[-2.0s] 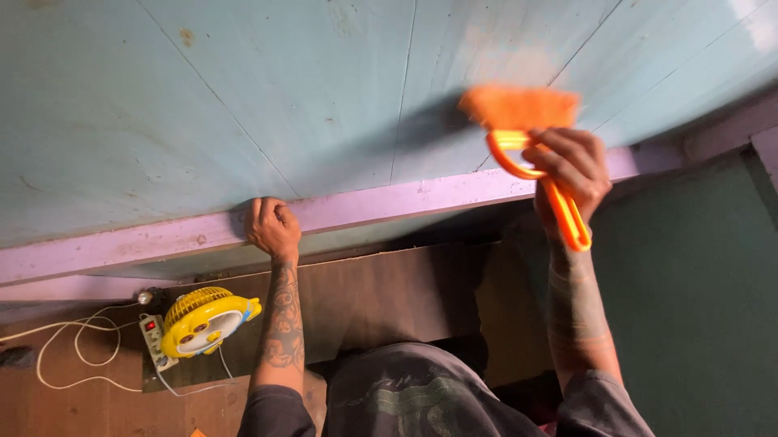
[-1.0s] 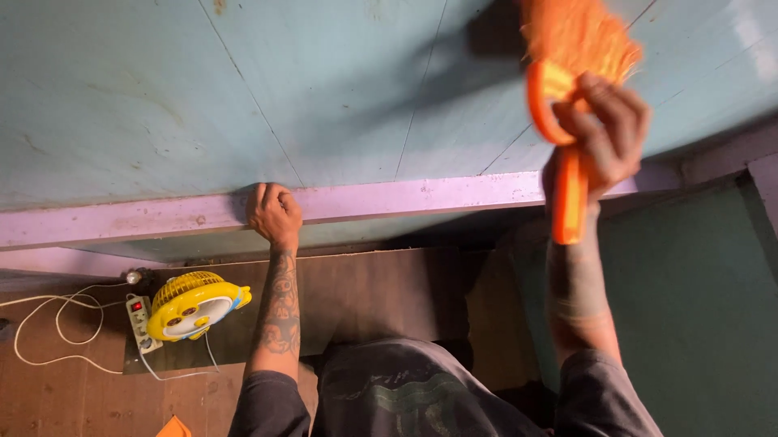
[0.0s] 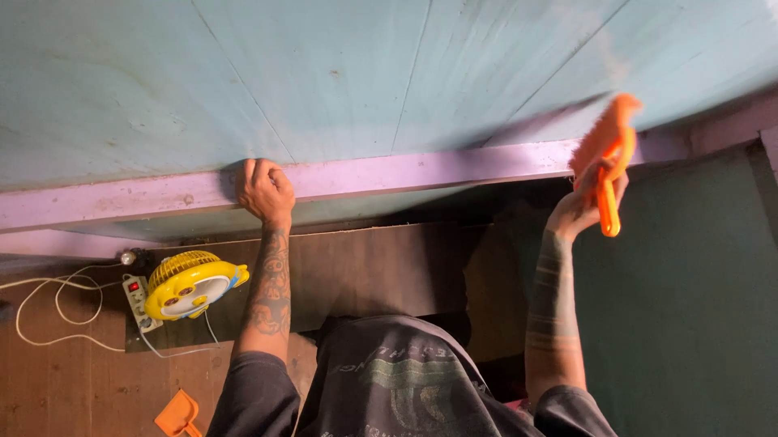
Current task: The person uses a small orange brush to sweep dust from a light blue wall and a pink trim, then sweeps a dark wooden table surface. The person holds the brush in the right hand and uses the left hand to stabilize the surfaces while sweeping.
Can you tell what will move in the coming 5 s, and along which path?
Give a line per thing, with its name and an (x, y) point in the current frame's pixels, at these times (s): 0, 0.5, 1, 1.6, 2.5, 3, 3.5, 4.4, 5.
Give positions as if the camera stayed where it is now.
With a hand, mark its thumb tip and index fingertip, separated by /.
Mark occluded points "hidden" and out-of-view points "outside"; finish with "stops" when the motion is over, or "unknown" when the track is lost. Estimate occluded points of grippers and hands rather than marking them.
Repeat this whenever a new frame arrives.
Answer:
orange hand brush: (611, 152) (386, 176) (599, 162) (460, 170) (378, 191) (576, 161) (386, 178) (348, 198) (570, 163)
right hand: (601, 160)/(600, 164) (398, 194)/(385, 183) (590, 169)/(591, 170) (452, 187)/(454, 189) (389, 210)/(379, 210) (558, 178)/(565, 171) (390, 193)/(388, 199) (370, 202)/(365, 189) (557, 175)/(554, 175)

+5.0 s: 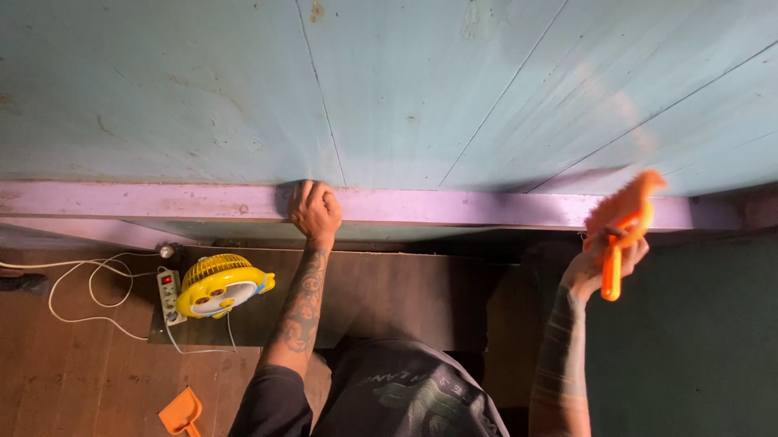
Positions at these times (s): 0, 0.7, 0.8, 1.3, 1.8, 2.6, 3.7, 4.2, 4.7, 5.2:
orange hand brush: (625, 218) (470, 199) (503, 203) (595, 192) (539, 188) (507, 202) (529, 185) (556, 220) (458, 211) (277, 212)
left hand: (323, 194)/(327, 198) (323, 193)/(329, 200) (323, 193)/(329, 200) (323, 192)/(328, 200) (324, 193)/(330, 200) (323, 191)/(329, 200) (323, 192)/(329, 200) (324, 193)/(329, 203) (324, 194)/(327, 201) (215, 230)/(219, 218)
right hand: (610, 229)/(607, 228) (475, 216)/(464, 219) (506, 222)/(497, 220) (573, 204)/(582, 214) (537, 232)/(529, 213) (502, 215)/(504, 217) (512, 200)/(508, 203) (553, 229)/(548, 226) (451, 221)/(443, 218) (267, 231)/(260, 229)

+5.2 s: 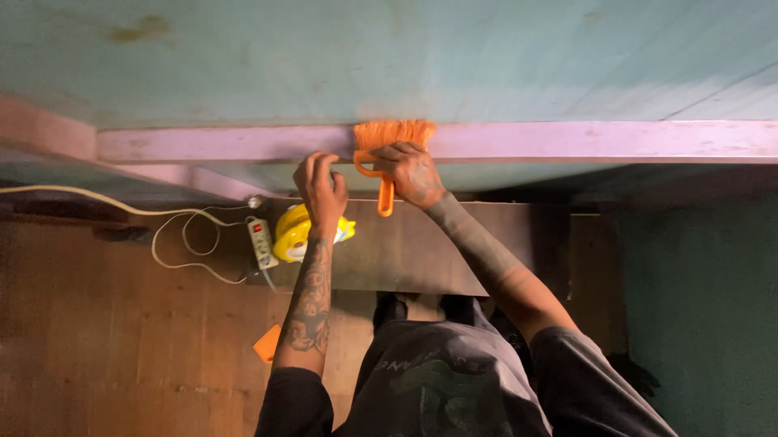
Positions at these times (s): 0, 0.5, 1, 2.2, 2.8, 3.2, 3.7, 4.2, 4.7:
orange hand brush: (391, 152) (441, 151) (492, 137) (532, 145) (230, 151) (111, 151) (77, 145) (315, 151) (199, 155)
left hand: (332, 173)/(337, 160) (278, 184)/(273, 159) (282, 186)/(275, 157) (290, 158)/(273, 150) (163, 182)/(146, 164) (96, 181)/(71, 160) (57, 166)/(5, 140) (121, 169)/(74, 137) (98, 177)/(65, 153)
right hand: (381, 172)/(375, 170) (450, 170)/(438, 161) (488, 152)/(488, 141) (525, 155)/(528, 148) (239, 172)/(228, 157) (128, 176)/(112, 156) (77, 150)/(76, 144) (315, 153)/(320, 158) (200, 172)/(179, 161)

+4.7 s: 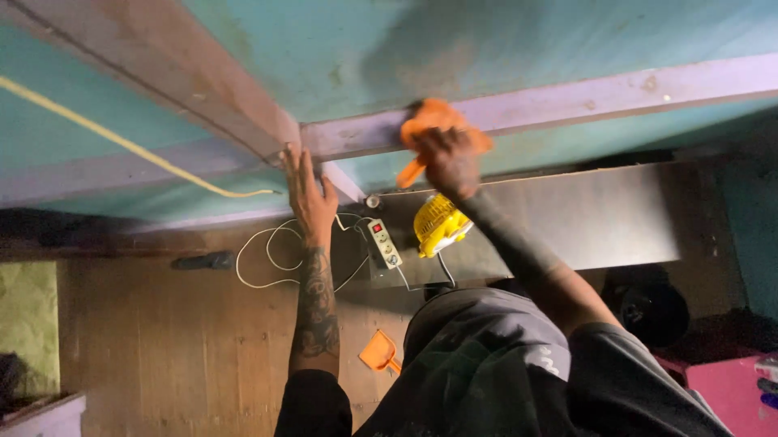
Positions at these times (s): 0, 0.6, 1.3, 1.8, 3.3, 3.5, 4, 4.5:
orange hand brush: (438, 131) (322, 134) (324, 131) (429, 109) (335, 164) (391, 166) (331, 180) (337, 193)
left hand: (322, 172)/(305, 147) (304, 183)/(285, 145) (305, 184)/(283, 147) (307, 185)/(280, 148) (301, 196)/(283, 146) (293, 197)/(284, 145) stops
right hand: (435, 151)/(416, 140) (323, 138)/(319, 136) (326, 138)/(327, 136) (422, 120)/(422, 93) (329, 175)/(327, 172) (391, 192)/(389, 177) (338, 197)/(334, 201) (347, 214)/(345, 210)

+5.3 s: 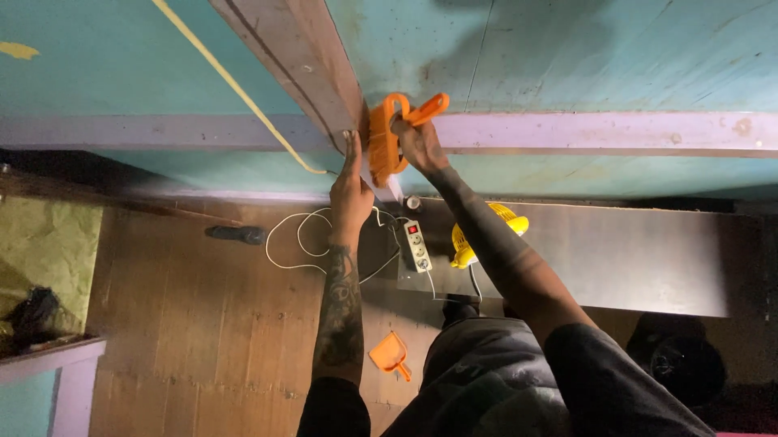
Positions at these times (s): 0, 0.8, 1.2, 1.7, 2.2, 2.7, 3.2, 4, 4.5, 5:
orange hand brush: (394, 134) (389, 142) (347, 20) (388, 61) outside (359, 40) (406, 137) (396, 138) (418, 143) (653, 150)
left hand: (358, 180)/(355, 128) (360, 183)/(354, 130) (351, 184)/(349, 134) (337, 148)/(303, 95) (339, 145)/(313, 83) (334, 146)/(308, 83) (341, 157)/(332, 101) (337, 150)/(334, 93) (348, 150)/(336, 99) (418, 183)/(420, 144)
right hand: (392, 126)/(391, 123) (390, 130)/(388, 131) (369, 4)/outside (415, 60)/(408, 33) outside (366, 52)/(356, 23) (409, 128)/(405, 125) (397, 125)/(394, 127) (428, 135)/(426, 131) (654, 138)/(661, 134)

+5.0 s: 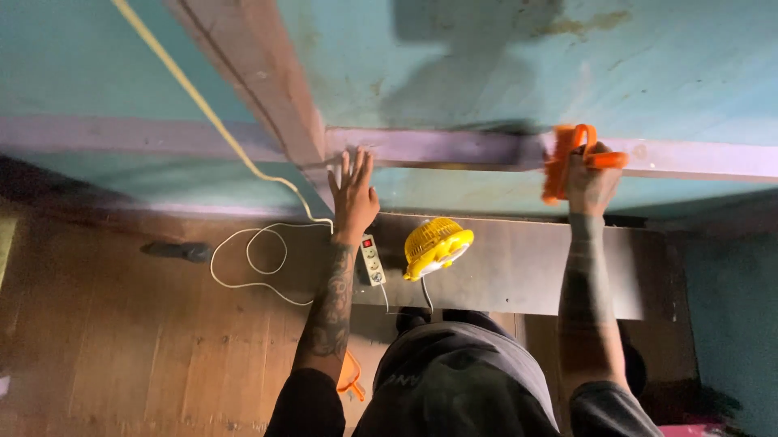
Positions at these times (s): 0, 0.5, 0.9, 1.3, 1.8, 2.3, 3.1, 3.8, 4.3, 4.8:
orange hand brush: (571, 161) (414, 141) (603, 167) (631, 157) (681, 172) outside outside (776, 184) outside outside
left hand: (371, 187)/(372, 149) (374, 190)/(373, 149) (400, 184)/(389, 149) (505, 184)/(508, 143) (535, 185)/(537, 145) (622, 172)/(594, 142) (591, 185)/(593, 146) (712, 181)/(730, 166) outside outside
right hand: (571, 151)/(576, 148) (420, 158)/(419, 152) (606, 161)/(615, 151) (638, 171)/(638, 164) (681, 179)/(694, 165) outside/(777, 180) outside outside outside outside

